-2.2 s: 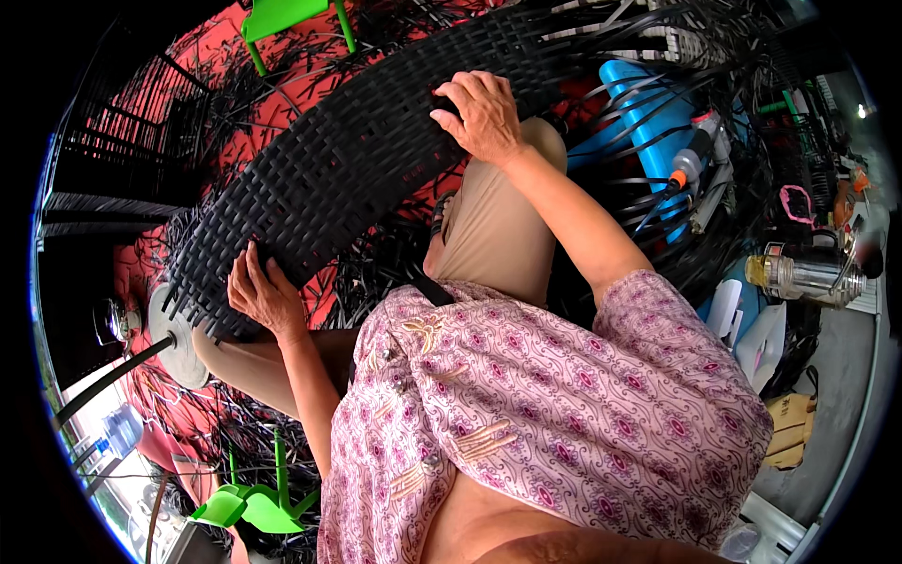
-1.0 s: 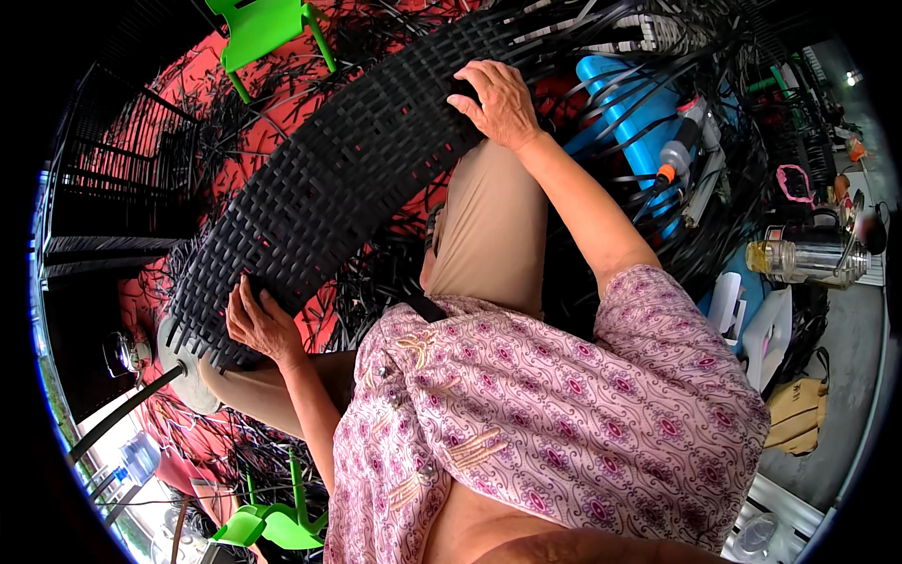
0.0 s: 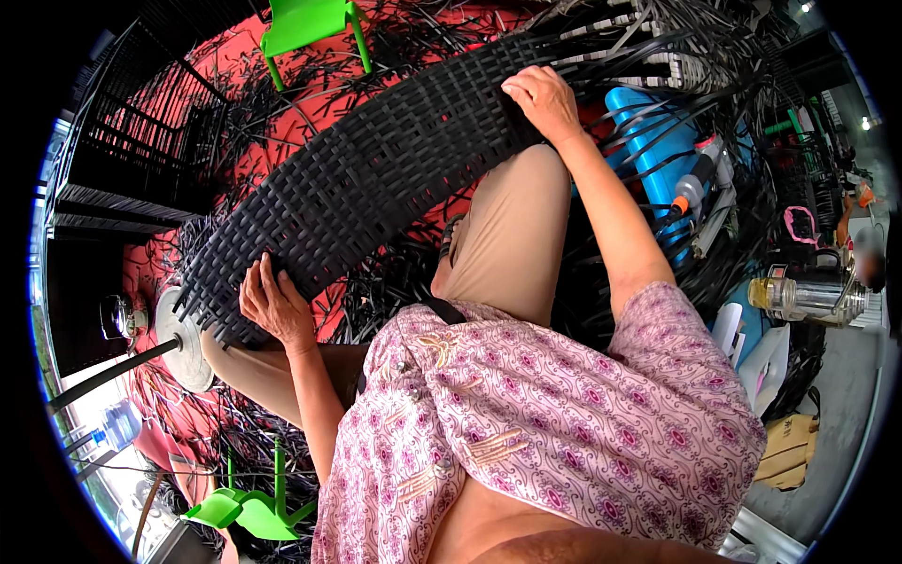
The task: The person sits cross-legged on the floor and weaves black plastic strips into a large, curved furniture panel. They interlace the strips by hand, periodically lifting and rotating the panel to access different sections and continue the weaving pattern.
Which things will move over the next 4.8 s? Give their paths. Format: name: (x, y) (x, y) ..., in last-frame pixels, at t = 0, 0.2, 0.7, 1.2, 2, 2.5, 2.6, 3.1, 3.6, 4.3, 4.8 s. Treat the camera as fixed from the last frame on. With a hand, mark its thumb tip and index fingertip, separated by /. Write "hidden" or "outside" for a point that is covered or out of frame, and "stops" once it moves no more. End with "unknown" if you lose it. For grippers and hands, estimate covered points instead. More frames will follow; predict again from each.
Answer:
black woven curved panel: (359, 172) (364, 173) (349, 180) (313, 207) (286, 257) (295, 252) (295, 253) (309, 249) (307, 248) (299, 245) (290, 245)
left hand: (280, 272)/(264, 255) (280, 270)/(264, 253) (273, 264)/(258, 246) (196, 279)/(188, 261) (324, 199)/(308, 170) (322, 198)/(310, 180) (322, 196)/(309, 170) (354, 194)/(341, 161) (347, 181)/(340, 163) (426, 177)/(412, 142) (429, 171)/(413, 134)
right hand: (508, 89)/(510, 83) (509, 87)/(509, 60) (505, 77)/(483, 30) (437, 146)/(425, 84) (386, 192)/(379, 152) (385, 184)/(381, 157) (379, 185)/(380, 157) (371, 185)/(373, 156) (366, 172)/(373, 154) (443, 169)/(445, 142) (450, 158)/(453, 133)

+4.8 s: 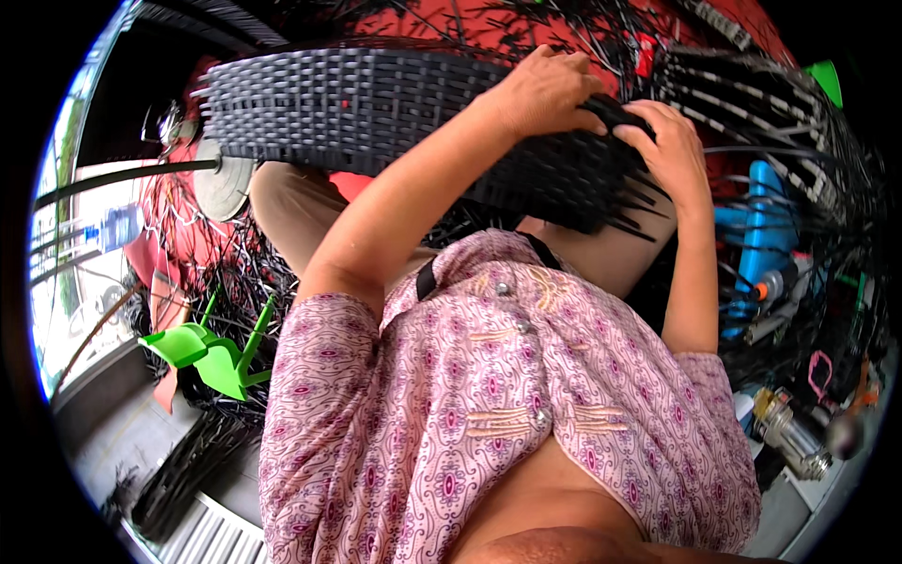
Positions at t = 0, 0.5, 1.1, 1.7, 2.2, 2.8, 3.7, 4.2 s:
black woven curved panel: (416, 116) (412, 120) (394, 123) (401, 118) (411, 116) (427, 120) (420, 118) (413, 115)
left hand: (599, 128)/(600, 86) (391, 72)/(387, 39) (418, 70)/(393, 49) (425, 89)/(418, 36) (423, 81)/(421, 28) (513, 103)/(515, 53) (530, 118)/(536, 54) (536, 136)/(544, 112)
right hand: (623, 129)/(634, 108) (418, 77)/(436, 47) (427, 71)/(441, 48) (446, 91)/(467, 47) (471, 69)/(487, 39) (561, 111)/(581, 80) (589, 135)/(608, 87) (595, 136)/(615, 89)

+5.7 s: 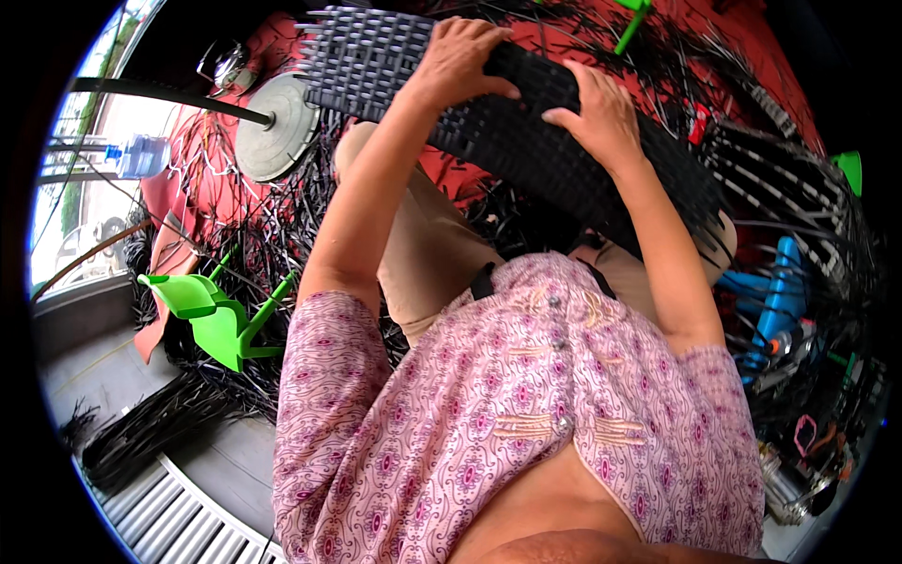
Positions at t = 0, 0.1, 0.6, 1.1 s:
black woven curved panel: (519, 124) (519, 123) (510, 112) (499, 111)
left hand: (513, 88)/(512, 32) (514, 92)/(514, 35) (474, 83)/(489, 23) (483, 85)/(490, 31)
right hand: (551, 111)/(571, 62) (554, 111)/(570, 66) (530, 96)/(553, 43) (512, 92)/(523, 42)

